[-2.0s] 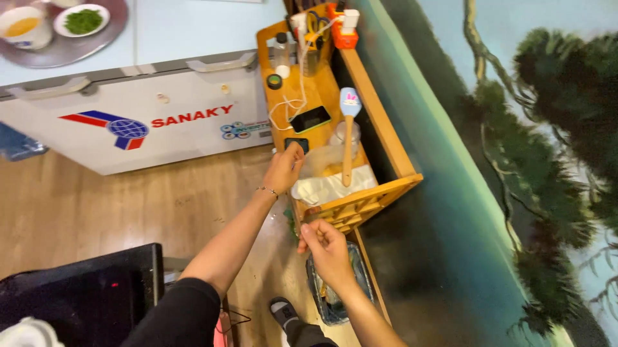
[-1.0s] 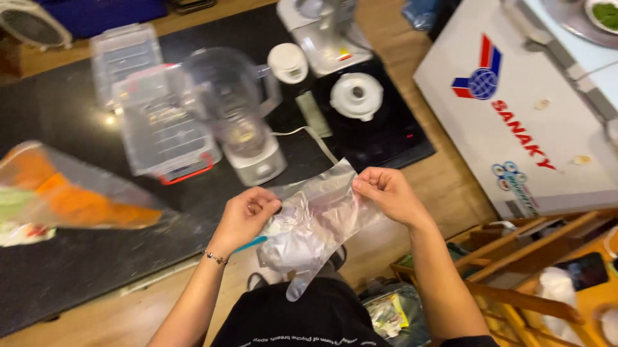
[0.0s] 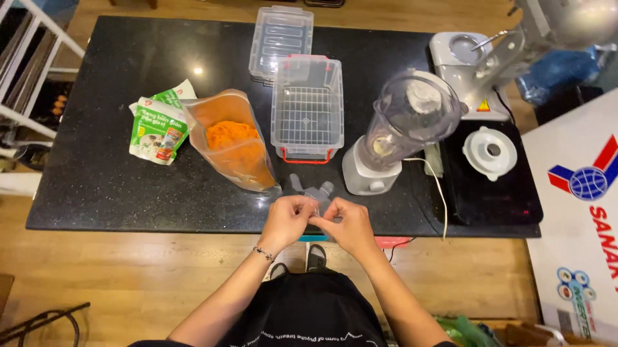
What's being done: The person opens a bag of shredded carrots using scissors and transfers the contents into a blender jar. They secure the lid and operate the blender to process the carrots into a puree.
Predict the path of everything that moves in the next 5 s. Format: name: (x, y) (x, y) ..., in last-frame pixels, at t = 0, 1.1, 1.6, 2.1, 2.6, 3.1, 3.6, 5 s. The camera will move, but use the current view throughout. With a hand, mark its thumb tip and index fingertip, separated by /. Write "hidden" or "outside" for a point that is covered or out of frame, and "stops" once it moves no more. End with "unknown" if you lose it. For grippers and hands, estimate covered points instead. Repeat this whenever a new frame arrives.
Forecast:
clear bag of shredded carrots: (232, 143) (232, 143) (232, 143) (232, 143) (232, 143) (234, 140) (261, 149) (286, 153)
clear disposable plastic glove: (311, 191) (306, 159) (306, 160) (317, 154) (280, 107) (249, 138) (270, 125) (305, 128)
left hand: (315, 204)/(317, 208) (326, 190)/(328, 189) (323, 199)/(321, 200) (337, 213)/(335, 213) (226, 180)/(198, 172) (269, 179)/(206, 147) (285, 181)/(230, 150) (305, 186)/(256, 152)
right hand: (313, 222)/(326, 220) (329, 182)/(325, 162) (332, 162)/(323, 147) (341, 132)/(319, 113) (229, 109)/(225, 98) (238, 153)/(240, 144) (243, 146)/(251, 134) (276, 156)/(276, 138)

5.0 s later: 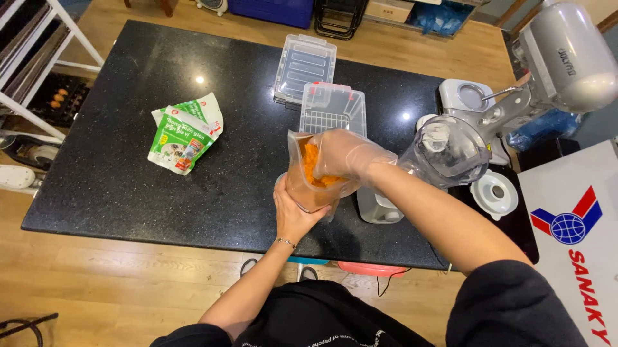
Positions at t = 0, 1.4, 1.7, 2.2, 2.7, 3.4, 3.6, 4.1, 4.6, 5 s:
clear bag of shredded carrots: (317, 175) (317, 178) (315, 180) (319, 177) (319, 177) (320, 178) (320, 178) (319, 180) (322, 179) (333, 180)
clear disposable plastic glove: (348, 156) (350, 149) (345, 158) (355, 148) (354, 153) (346, 149) (345, 151) (336, 152) (363, 151) (403, 136)
handful of shredded carrots: hidden hidden hidden hidden hidden hidden hidden hidden (317, 155) (346, 140)
left hand: (331, 210)/(287, 172) (331, 211)/(288, 173) (328, 214)/(283, 159) (323, 204)/(292, 171) (324, 203)/(294, 169) (324, 203)/(294, 167) (324, 202)/(297, 163) (321, 201)/(295, 161) (321, 196)/(295, 167) (331, 185)/(306, 173)
right hand: (318, 179)/(316, 161) (314, 163)/(322, 158) (315, 168)/(313, 164) (326, 161)/(322, 156) (318, 172)/(306, 164) (314, 162)/(322, 163) (319, 166)/(317, 166) (313, 167)/(315, 168) (330, 152)/(323, 147) (364, 141)/(336, 127)

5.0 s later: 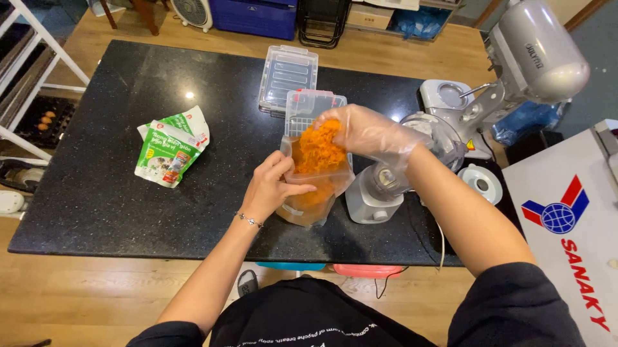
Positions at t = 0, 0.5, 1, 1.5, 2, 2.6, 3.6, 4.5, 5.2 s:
clear bag of shredded carrots: (314, 183) (328, 181) (328, 180) (328, 180) (326, 179) (326, 179) (326, 176) (321, 177) (311, 186)
clear disposable plastic glove: (375, 135) (487, 101) (457, 151) (455, 146) (460, 148) (460, 144) (471, 144) (407, 147) (338, 162)
handful of shredded carrots: (321, 143) (406, 105) (414, 149) (410, 149) (408, 157) (405, 161) (399, 162) stops
left hand: (313, 188)/(288, 178) (332, 183)/(305, 175) (329, 183)/(304, 175) (326, 180)/(303, 173) (324, 180)/(301, 173) (324, 180)/(301, 173) (323, 179)/(299, 173) (317, 197)/(298, 184) (307, 195)/(285, 190)
right hand: (338, 143)/(311, 131) (438, 109)/(408, 91) (412, 155)/(419, 143) (415, 148)/(419, 144) (426, 154)/(411, 148) (420, 152)/(415, 141) (429, 142)/(431, 144) (354, 146)/(353, 149) (317, 180)/(320, 181)

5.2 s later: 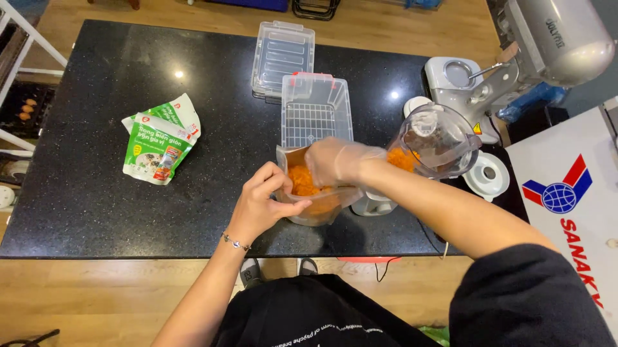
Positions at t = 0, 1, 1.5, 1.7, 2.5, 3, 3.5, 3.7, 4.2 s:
clear disposable plastic glove: (341, 162) (358, 163) (353, 161) (344, 164) (347, 158) (347, 161) (356, 158) (346, 164) (348, 160)
right hand: (319, 182)/(323, 181) (319, 178)/(326, 175) (321, 170)/(321, 170) (319, 175)/(311, 172) (314, 171)/(316, 166) (311, 172)/(332, 178) (314, 169)/(330, 170) (317, 170)/(320, 169) (306, 176)/(317, 168)

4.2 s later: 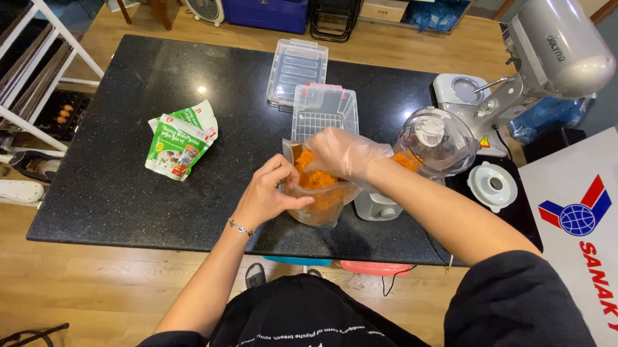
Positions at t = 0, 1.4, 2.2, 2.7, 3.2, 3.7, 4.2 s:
clear disposable plastic glove: (348, 156) (487, 106) (476, 141) (477, 141) (469, 145) (450, 133) (334, 169)
handful of shredded carrots: (311, 166) (409, 103) (423, 134) (427, 149) (417, 159) hidden hidden
right hand: (307, 169)/(319, 163) (415, 116)/(402, 92) (429, 145)/(445, 145) (440, 148)/(434, 150) (419, 154)/(439, 150) (396, 131)/(392, 132) (320, 186)/(327, 183)

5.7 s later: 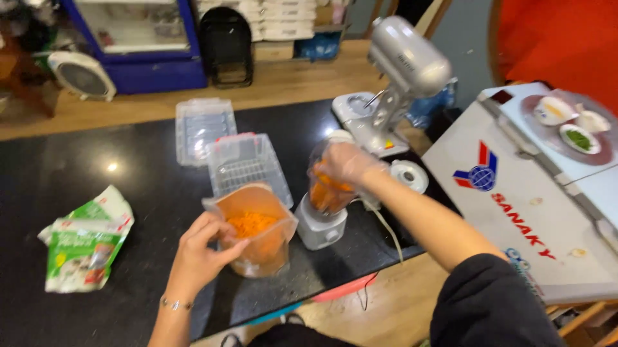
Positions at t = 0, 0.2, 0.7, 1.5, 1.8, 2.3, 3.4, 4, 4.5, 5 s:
clear bag of shredded carrots: (254, 229) (252, 231) (253, 230) (246, 235) (243, 241) (249, 244) (250, 240) (245, 239) (223, 229) (131, 214)
clear disposable plastic glove: (350, 164) (357, 163) (359, 164) (359, 153) (262, 212) (260, 210) (249, 209) (250, 211) (241, 210) (115, 196)
left hand: (245, 241)/(232, 239) (247, 244)/(232, 238) (247, 245)/(233, 239) (242, 260)/(228, 229) (239, 247)/(220, 229) (225, 233)/(224, 215) (211, 230)/(207, 218) (186, 215)/(180, 203) (225, 273)/(191, 241) (153, 251)/(132, 228)
right hand: (317, 169)/(331, 172) (331, 171)/(335, 173) (328, 177)/(332, 173) (306, 158)/(307, 161) (237, 242)/(246, 236) (239, 238)/(249, 234) (256, 212)/(234, 213) (318, 199)/(306, 202) (239, 265)/(247, 240) (169, 258)/(188, 217)

